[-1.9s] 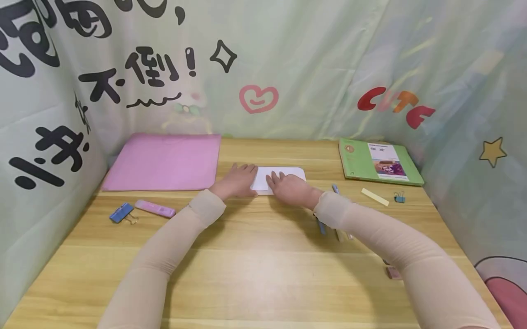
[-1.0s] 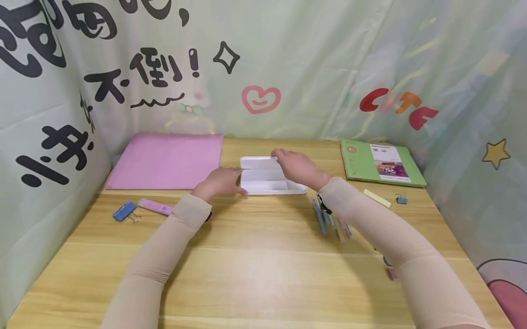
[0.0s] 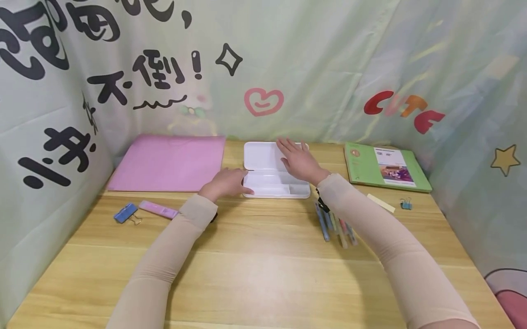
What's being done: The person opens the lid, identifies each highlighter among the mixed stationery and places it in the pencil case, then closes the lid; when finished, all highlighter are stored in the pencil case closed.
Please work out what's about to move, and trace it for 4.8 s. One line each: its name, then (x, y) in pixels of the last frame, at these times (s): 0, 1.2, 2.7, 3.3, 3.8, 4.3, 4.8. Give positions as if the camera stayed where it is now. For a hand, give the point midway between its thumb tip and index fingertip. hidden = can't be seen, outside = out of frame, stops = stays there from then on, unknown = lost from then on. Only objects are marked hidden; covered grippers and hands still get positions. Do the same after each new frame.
blue highlighter: (322, 223) (321, 222) (278, 184) stops
blue highlighter: (328, 220) (328, 220) (328, 220) (328, 220) (326, 215) (322, 207) (286, 179)
right hand: (284, 150) (324, 216) (284, 183) (325, 199) (331, 211) (330, 211) (299, 182)

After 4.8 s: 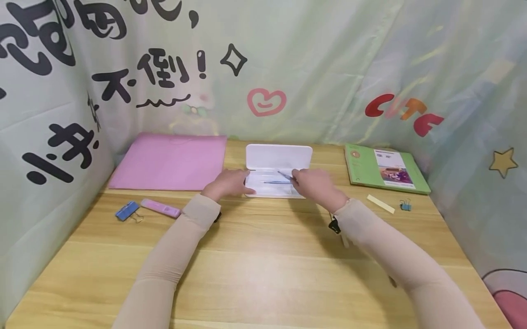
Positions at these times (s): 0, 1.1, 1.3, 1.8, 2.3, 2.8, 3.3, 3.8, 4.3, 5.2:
yellow highlighter: hidden hidden (334, 218) (334, 218) (328, 212) (294, 179) (281, 178) stops
right hand: (302, 182) (303, 178) (322, 182) (339, 205) (330, 205) (306, 184) (287, 176) (285, 177) (309, 182) (342, 217)

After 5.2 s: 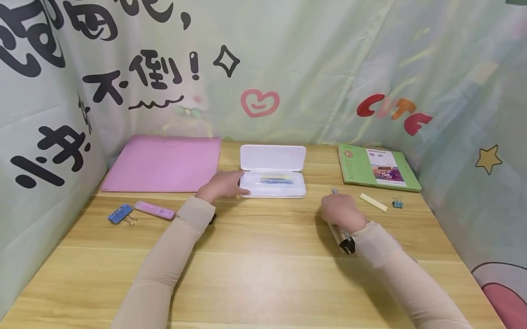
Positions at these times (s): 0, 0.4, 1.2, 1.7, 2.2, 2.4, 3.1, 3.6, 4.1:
pale yellow highlighter: (335, 229) (315, 203) (267, 174) (277, 176) stops
pink highlighter: (339, 220) (339, 220) (339, 220) (339, 220) (339, 220) (339, 220) (318, 194) (273, 177) (269, 180)
right hand: (335, 215) (317, 197) (270, 177) (289, 178) (334, 196) (342, 206) (324, 200) (277, 179) (276, 179)

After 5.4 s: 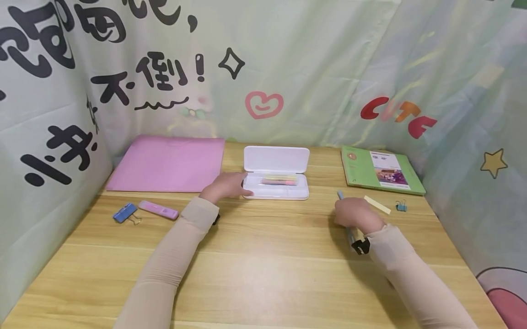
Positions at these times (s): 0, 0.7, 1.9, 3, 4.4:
pale green highlighter: (349, 232) (338, 215) (269, 177) (277, 177) (277, 177)
blue highlighter: (341, 196) (341, 196) (341, 196) (341, 196) (279, 174)
right hand: (347, 219) (337, 203) (276, 176) (340, 190) (289, 179)

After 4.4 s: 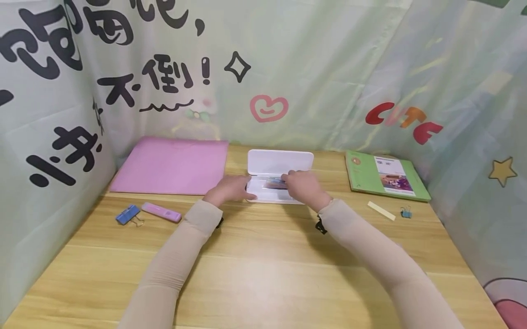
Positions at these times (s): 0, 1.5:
right hand: (293, 183) (298, 159)

